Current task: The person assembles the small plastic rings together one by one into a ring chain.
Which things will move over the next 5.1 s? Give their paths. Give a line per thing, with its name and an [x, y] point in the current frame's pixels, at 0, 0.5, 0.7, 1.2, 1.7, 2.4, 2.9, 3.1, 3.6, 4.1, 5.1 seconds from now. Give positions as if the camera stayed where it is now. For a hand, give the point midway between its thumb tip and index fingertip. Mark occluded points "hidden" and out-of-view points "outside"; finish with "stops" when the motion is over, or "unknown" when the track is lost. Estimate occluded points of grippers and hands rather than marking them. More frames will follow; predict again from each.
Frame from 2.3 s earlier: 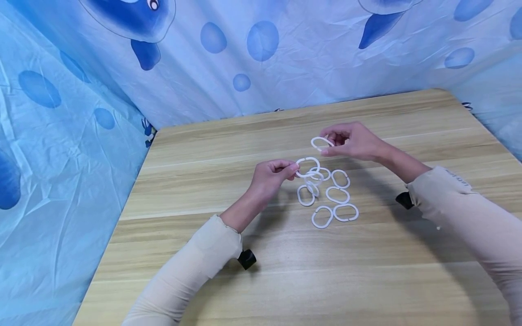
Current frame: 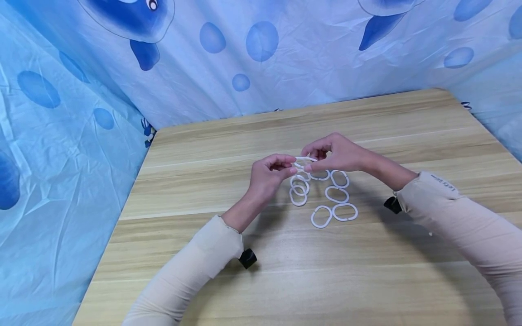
white plastic ring: [339, 179] [339, 179] [339, 179] [339, 179] [339, 179] [339, 178] [341, 178] [341, 178] [334, 155] [329, 148] [303, 157]
right hand: [301, 165] [301, 162] [308, 155] [328, 164] [336, 177] [331, 180] [335, 179] [335, 178] [331, 156] [326, 148] [300, 159]

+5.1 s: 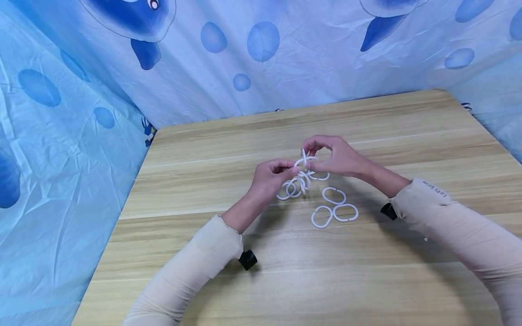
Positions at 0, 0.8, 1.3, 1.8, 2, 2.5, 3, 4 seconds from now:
right hand: [301, 159] [299, 161] [298, 165] [299, 161] [309, 153] [321, 158] [325, 168] [314, 173]

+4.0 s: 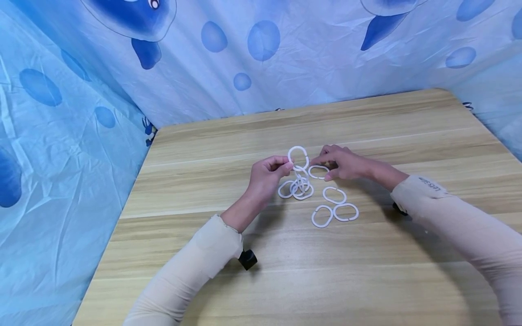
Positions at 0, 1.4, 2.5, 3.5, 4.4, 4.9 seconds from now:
white plastic ring: [319, 172] [324, 158] [317, 158] [310, 163] [306, 166] [306, 166]
right hand: [314, 172] [320, 159] [313, 158] [307, 163] [303, 169] [310, 161]

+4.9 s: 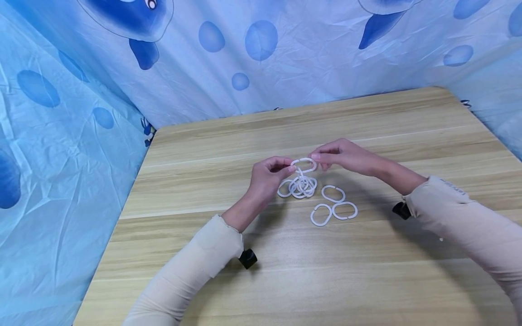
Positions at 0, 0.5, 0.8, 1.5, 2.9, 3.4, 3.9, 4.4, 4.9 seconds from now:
white plastic ring: [333, 194] [333, 194] [333, 194] [333, 194] [339, 190] [334, 176] [328, 160] [314, 150] [300, 158]
right hand: [309, 160] [324, 165] [325, 171] [329, 193] [331, 194] [328, 176] [323, 159] [310, 152] [296, 159]

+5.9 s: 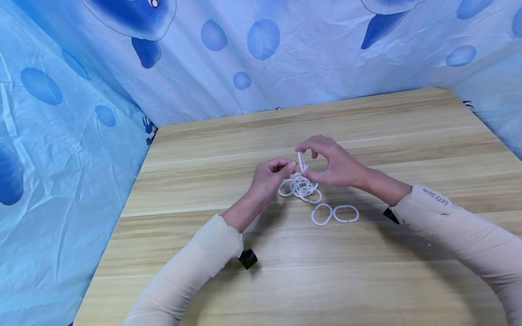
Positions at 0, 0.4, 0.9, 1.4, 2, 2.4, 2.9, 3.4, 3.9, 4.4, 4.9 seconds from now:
right hand: [296, 163] [295, 164] [301, 160] [333, 159] [338, 203] [341, 219] [339, 218] [334, 216] [338, 216] [335, 214] [334, 210]

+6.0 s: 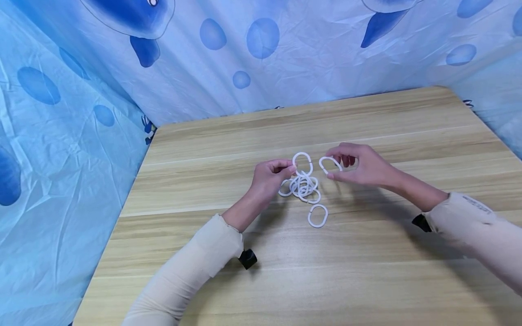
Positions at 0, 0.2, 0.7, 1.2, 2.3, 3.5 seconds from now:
white plastic ring: [330, 166] [325, 163] [322, 163] [315, 169] [310, 169] [303, 162]
right hand: [324, 168] [320, 164] [315, 164] [309, 168] [303, 171] [320, 189]

